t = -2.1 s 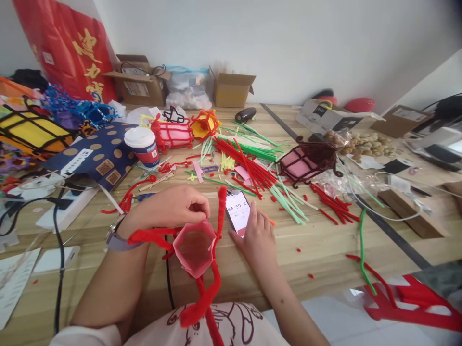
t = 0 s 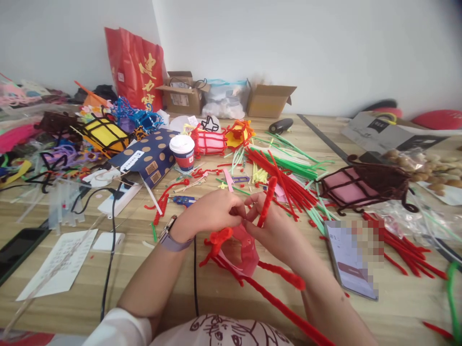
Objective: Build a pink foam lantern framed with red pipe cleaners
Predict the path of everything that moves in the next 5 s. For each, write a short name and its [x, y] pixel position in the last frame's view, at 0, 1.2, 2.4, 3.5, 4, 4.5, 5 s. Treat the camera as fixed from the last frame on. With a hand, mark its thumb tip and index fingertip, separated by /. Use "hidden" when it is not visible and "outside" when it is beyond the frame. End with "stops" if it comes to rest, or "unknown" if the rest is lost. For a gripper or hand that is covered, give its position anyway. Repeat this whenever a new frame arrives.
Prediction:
pink foam lantern with red pipe cleaner frame: [237, 250] [226, 254] [266, 207] [254, 222] [248, 220] [251, 226] [252, 223]
left hand: [236, 220]/[243, 226] [236, 225]/[242, 233] [258, 214]/[254, 202] [263, 214]/[255, 221] [248, 213]/[241, 214] [247, 224]/[244, 225] [248, 219]/[242, 220]
right hand: [248, 221]/[244, 210] [250, 251]/[243, 260] [276, 197]/[278, 206] [266, 210]/[268, 219] [293, 200]/[289, 206] [271, 228]/[271, 231] [271, 219]/[274, 226]

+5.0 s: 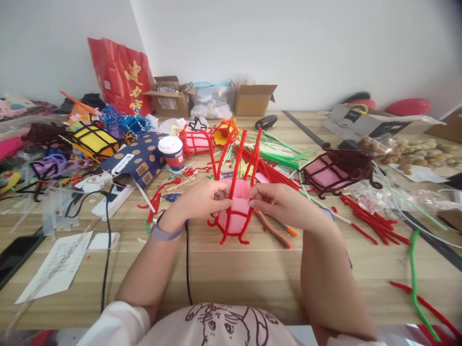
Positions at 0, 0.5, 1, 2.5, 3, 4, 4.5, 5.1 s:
pink foam lantern with red pipe cleaner frame: [234, 208] [232, 209] [232, 208] [232, 233] [244, 228] [242, 223] [242, 222] [240, 220]
orange and grey pliers: [269, 223] [269, 223] [265, 217] [307, 255] [292, 249] [283, 243] [282, 243] [282, 239]
left hand: [230, 204]/[225, 206] [231, 202]/[231, 204] [229, 201]/[223, 203] [246, 213]/[242, 216] [254, 216]/[254, 215] [258, 213]/[256, 218] stops
right hand: [250, 202]/[254, 208] [266, 186]/[256, 186] [268, 233]/[273, 218] [313, 279]/[297, 264] [298, 266]/[287, 267] [285, 255]/[276, 257] [281, 251]/[277, 260] [272, 250]/[275, 250]

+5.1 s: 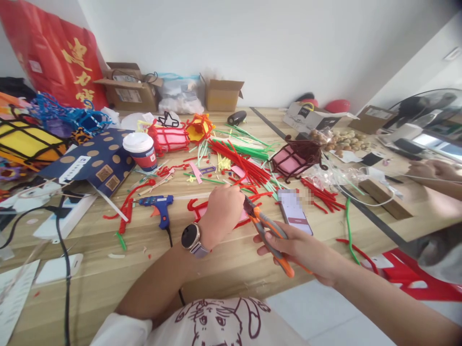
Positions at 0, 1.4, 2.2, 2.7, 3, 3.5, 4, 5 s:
orange and grey pliers: [263, 223] [261, 218] [259, 209] [259, 206] [260, 210] [260, 210] [263, 212] [259, 207]
left hand: [239, 201]/[237, 206] [237, 193]/[237, 200] [237, 193]/[237, 200] [237, 190]/[236, 199] [236, 190]/[236, 199] [237, 190]/[236, 197] [235, 189]/[235, 198] [233, 187]/[234, 195]
right hand: [256, 235]/[257, 234] [259, 239]/[256, 228] [257, 228]/[263, 223] [259, 227]/[262, 219] [265, 232]/[256, 220] [266, 229]/[256, 222] [261, 232]/[259, 224] [253, 227]/[254, 219]

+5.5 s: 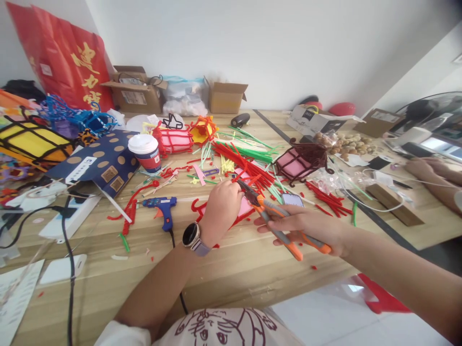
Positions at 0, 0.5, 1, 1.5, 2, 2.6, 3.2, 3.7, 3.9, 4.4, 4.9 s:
pink foam lantern with red pipe cleaner frame: [225, 211] [226, 210] [226, 218] [226, 218] [226, 218] [238, 229] [238, 230] [239, 225] [234, 223] stops
left hand: [240, 192]/[239, 198] [241, 191]/[241, 200] [238, 168]/[231, 183] [270, 183]/[247, 190] [260, 184]/[246, 194] [246, 196]/[239, 202] [246, 200]/[242, 208] [242, 194]/[240, 205] [242, 196]/[239, 204] stops
right hand: [264, 228]/[259, 218] [263, 227]/[263, 221] [260, 236]/[263, 232] [264, 239]/[264, 231] [264, 232]/[273, 232] [265, 230]/[273, 230] [267, 239]/[273, 232] [263, 222]/[274, 223] [260, 228]/[274, 225] [257, 225]/[268, 223] [260, 224]/[265, 222]

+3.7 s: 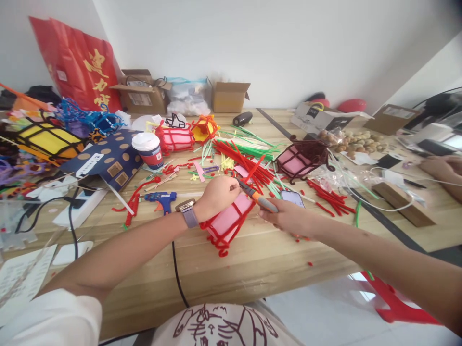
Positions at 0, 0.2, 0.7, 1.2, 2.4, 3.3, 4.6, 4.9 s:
pink foam lantern with red pipe cleaner frame: [230, 215] [225, 213] [224, 212] [224, 212] [224, 210] [224, 216] [226, 222] [224, 224]
orange and grey pliers: [262, 201] [262, 204] [259, 203] [260, 203] [257, 196] [255, 201] [242, 210] [247, 212]
left hand: [237, 188]/[235, 198] [237, 190]/[234, 198] [235, 187]/[231, 196] [236, 187]/[231, 196] [233, 184]/[230, 194] [230, 186]/[226, 196] [235, 196]/[228, 204] [236, 197]/[229, 206]
right hand: [257, 216]/[268, 216] [252, 220]/[266, 218] [249, 217]/[260, 215] [253, 217]/[257, 215] [254, 214]/[259, 211] [251, 216]/[254, 214] [245, 228]/[247, 223] [247, 232]/[251, 229]

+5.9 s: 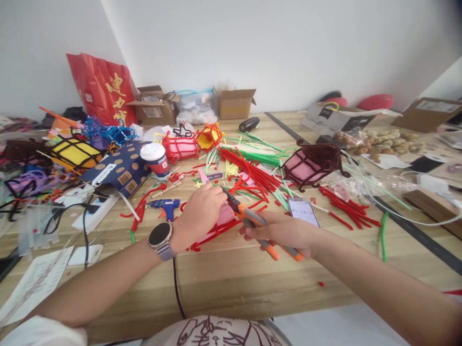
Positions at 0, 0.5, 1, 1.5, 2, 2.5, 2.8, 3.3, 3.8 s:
pink foam lantern with red pipe cleaner frame: [215, 221] [205, 230] [205, 230] [205, 230] [210, 225] [210, 229] [192, 227] [206, 205] [218, 199]
orange and grey pliers: [248, 216] [246, 219] [249, 216] [247, 219] [243, 221] [258, 202] [266, 206] [247, 226] [251, 226]
left hand: [227, 200]/[224, 209] [241, 177]/[221, 197] [249, 187]/[227, 203] [244, 182]/[228, 199] [226, 209]/[224, 213] [220, 205]/[218, 212] [196, 198]/[195, 205] [190, 181]/[189, 183] [202, 183]/[201, 184]
right hand: [245, 235]/[247, 233] [248, 230]/[250, 232] [248, 227]/[249, 227] [249, 225]/[249, 226] [243, 230]/[248, 236] [253, 205]/[253, 210] [262, 207]/[260, 208] [246, 228]/[247, 233] [306, 230]/[301, 227]

